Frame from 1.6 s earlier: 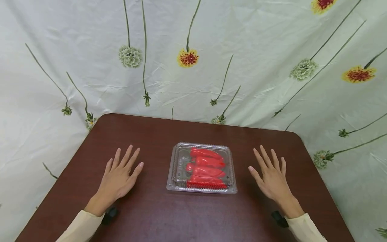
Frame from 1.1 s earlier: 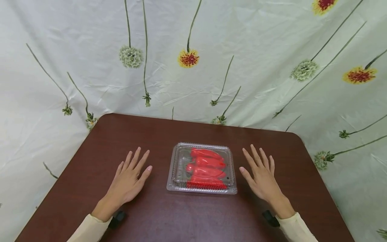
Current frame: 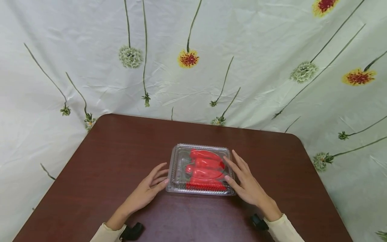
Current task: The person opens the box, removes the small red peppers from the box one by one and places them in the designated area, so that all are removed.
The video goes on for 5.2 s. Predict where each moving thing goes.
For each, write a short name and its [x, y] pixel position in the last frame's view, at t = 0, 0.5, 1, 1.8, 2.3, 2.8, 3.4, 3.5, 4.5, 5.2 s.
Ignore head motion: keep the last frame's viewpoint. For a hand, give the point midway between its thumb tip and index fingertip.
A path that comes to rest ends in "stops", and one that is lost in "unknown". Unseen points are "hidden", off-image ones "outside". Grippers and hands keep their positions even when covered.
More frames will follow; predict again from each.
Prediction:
left hand: [160, 171] [162, 175] [164, 175] [168, 178] [168, 179] [168, 181] [168, 183] stops

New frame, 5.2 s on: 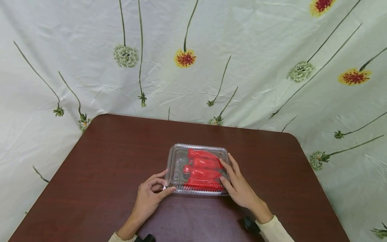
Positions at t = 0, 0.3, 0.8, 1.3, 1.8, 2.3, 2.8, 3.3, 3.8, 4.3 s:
right hand: [212, 168] [212, 168] [212, 168] [213, 168] [215, 168] [225, 170] [228, 178] [224, 184] stops

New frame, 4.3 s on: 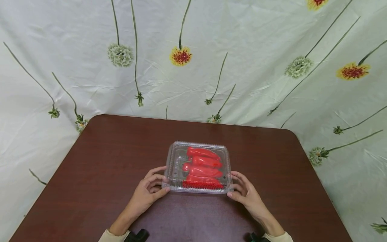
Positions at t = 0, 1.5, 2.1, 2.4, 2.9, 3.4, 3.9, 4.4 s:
left hand: [162, 186] [163, 185] [163, 185] [163, 185] [163, 186] [163, 185] [163, 184] [165, 176]

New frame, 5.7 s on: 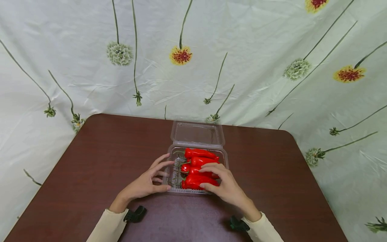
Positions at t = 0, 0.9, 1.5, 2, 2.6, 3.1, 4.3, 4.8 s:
small red pepper: [201, 180] [201, 181] [201, 182] [202, 181] [208, 171] [215, 170] [234, 161] [238, 158]
right hand: [192, 178] [183, 182] [183, 182] [185, 179] [194, 167] [200, 162] [222, 150] [227, 147]

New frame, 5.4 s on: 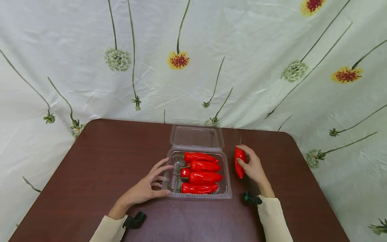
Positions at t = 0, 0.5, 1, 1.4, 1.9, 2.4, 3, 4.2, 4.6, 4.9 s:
right hand: [229, 153] [229, 155] [231, 155] [230, 155] [232, 156] [232, 155] [232, 152] [201, 168] [194, 174] [191, 176]

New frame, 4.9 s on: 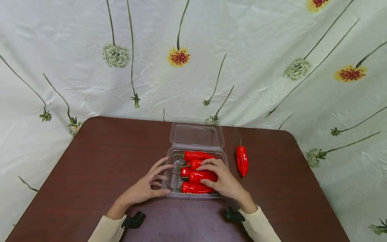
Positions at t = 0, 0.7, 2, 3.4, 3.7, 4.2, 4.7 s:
small red pepper: [204, 177] [203, 178] [218, 166] [255, 158] [255, 159] [254, 161] [251, 162]
right hand: [191, 176] [190, 177] [203, 162] [244, 149] [243, 150] stops

